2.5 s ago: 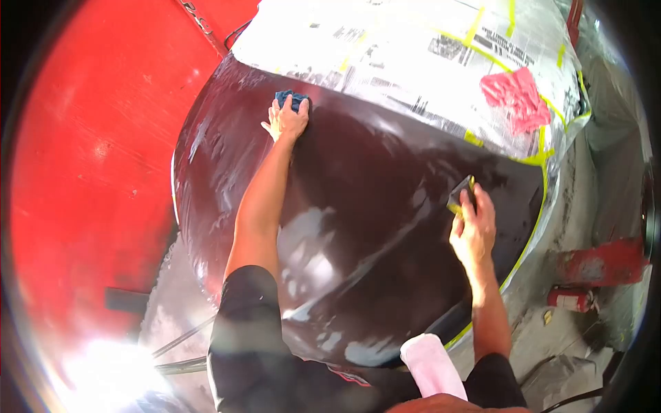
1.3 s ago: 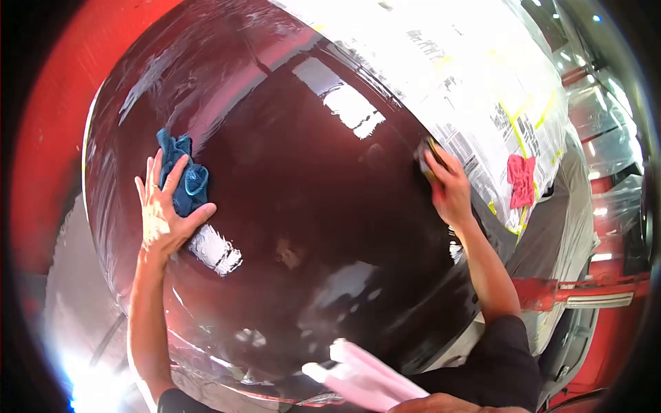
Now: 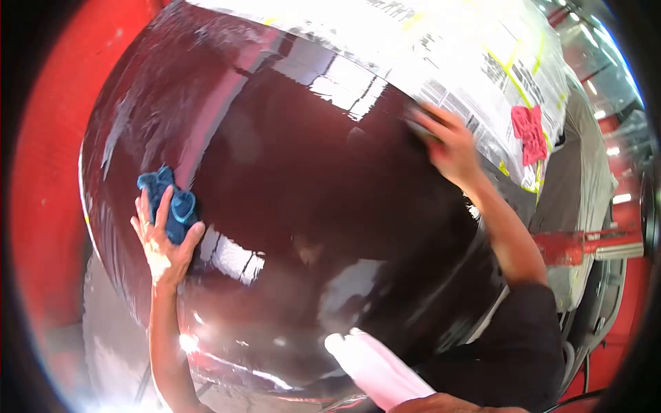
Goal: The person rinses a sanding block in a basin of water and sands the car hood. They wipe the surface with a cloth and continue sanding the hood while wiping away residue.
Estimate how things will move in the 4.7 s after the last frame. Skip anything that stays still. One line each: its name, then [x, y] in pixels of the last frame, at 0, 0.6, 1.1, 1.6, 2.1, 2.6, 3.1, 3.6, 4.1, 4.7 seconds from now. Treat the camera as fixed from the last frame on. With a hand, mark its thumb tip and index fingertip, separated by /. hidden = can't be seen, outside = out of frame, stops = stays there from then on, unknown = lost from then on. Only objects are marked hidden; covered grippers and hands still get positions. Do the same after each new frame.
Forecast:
blue cloth: [170, 202] [169, 205] [168, 202] [168, 201] [168, 202] [170, 200] [162, 200] [298, 165] [539, 213] [410, 260]
yellow and gray sanding block: [421, 123] [493, 181] [474, 159] [435, 129] [420, 110] [376, 89] [509, 186] [534, 206] [538, 212] [501, 186]
left hand: [196, 223]/[168, 185] [190, 218]/[166, 182] [189, 215]/[166, 183] [192, 215]/[166, 181] [191, 215]/[165, 182] [191, 214]/[169, 182] [182, 205]/[161, 183] [330, 180]/[298, 149] [538, 226]/[539, 206] [425, 248]/[399, 244]
right hand: [417, 119]/[403, 103] [481, 178]/[482, 158] [468, 159]/[465, 143] [440, 146]/[436, 129] [434, 133]/[430, 118] [389, 118]/[382, 100] [505, 200]/[511, 192] [528, 209]/[536, 200] [535, 217]/[538, 205] [506, 195]/[506, 186]

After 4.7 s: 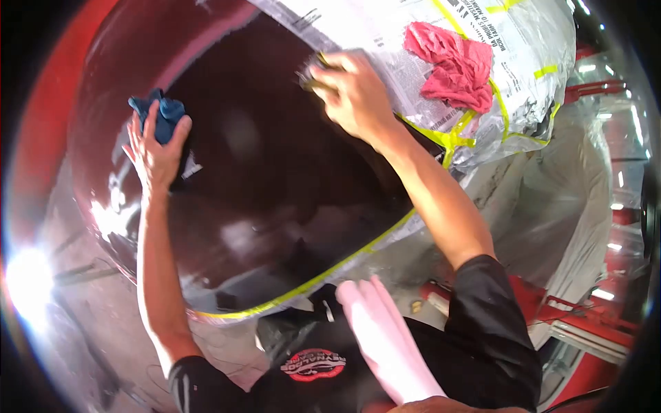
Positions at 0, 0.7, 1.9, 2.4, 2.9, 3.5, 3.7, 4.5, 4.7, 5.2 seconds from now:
blue cloth: [160, 117] hidden [157, 115] [156, 115] [153, 115] [158, 115] [164, 117] [150, 125] [144, 127] [134, 138]
yellow and gray sanding block: [315, 74] [378, 121] [330, 86] [277, 47] [219, 12] outside outside [208, 2] [249, 43] [144, 310]
right hand: [336, 98]/[325, 77] [384, 132]/[373, 114] [333, 102]/[319, 84] [281, 59]/[273, 43] [228, 21]/[223, 10] outside outside [217, 8]/outside [250, 38]/[239, 24] [141, 276]/[135, 276]

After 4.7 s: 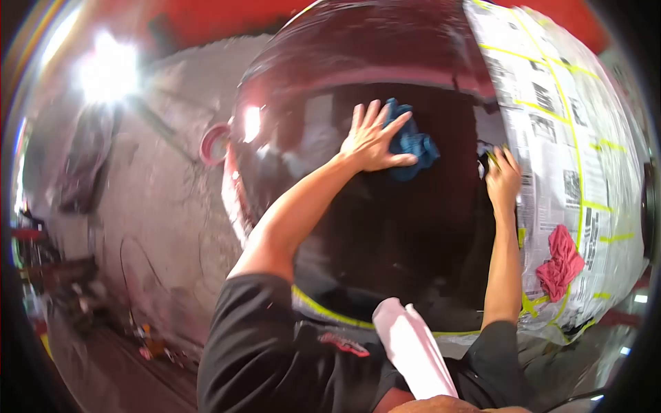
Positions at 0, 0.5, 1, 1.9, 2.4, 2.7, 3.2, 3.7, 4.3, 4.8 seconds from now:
blue cloth: [409, 142] [397, 140] [397, 140] [425, 67] [461, 258] [460, 258] [464, 263] stops
yellow and gray sanding block: [491, 161] [278, 243] [258, 150] [384, 47] [488, 91] [396, 71] [427, 65] [473, 72] [475, 69] [446, 63]
left hand: [412, 160]/[404, 107] [258, 234]/[303, 208] [248, 146]/[278, 119] [372, 51]/[384, 44] [483, 89]/[494, 91] [397, 70]/[413, 69] [429, 69]/[439, 67] [470, 77]/[477, 76] [473, 69]/[481, 72] [439, 66]/[451, 65]
right hand: [493, 159]/[496, 144] [313, 224]/[296, 214] [316, 184]/[333, 187] [414, 60]/[416, 69] [458, 227]/[464, 248] [448, 231]/[463, 246] [456, 238]/[471, 254] stops

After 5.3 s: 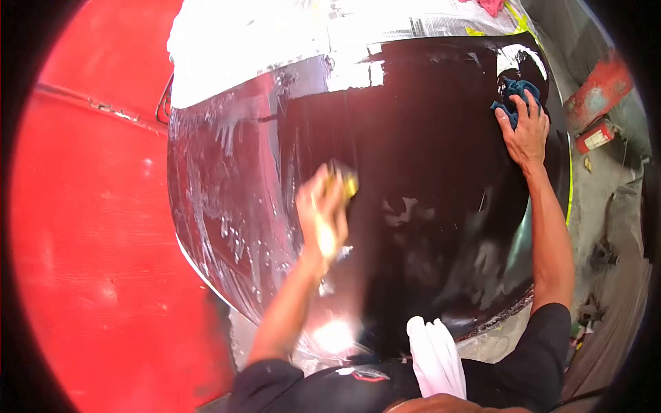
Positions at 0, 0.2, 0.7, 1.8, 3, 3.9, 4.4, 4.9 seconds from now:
yellow and gray sanding block: [342, 181] [337, 82] [326, 66] [278, 179] [325, 85] [367, 68] [388, 86] [427, 83]
left hand: [335, 152]/[329, 135] [339, 85]/[338, 73] [331, 72]/[327, 61] [274, 181]/[274, 163] [327, 91]/[324, 77] [362, 91]/[367, 76] [386, 105]/[389, 85] [420, 101]/[426, 81]

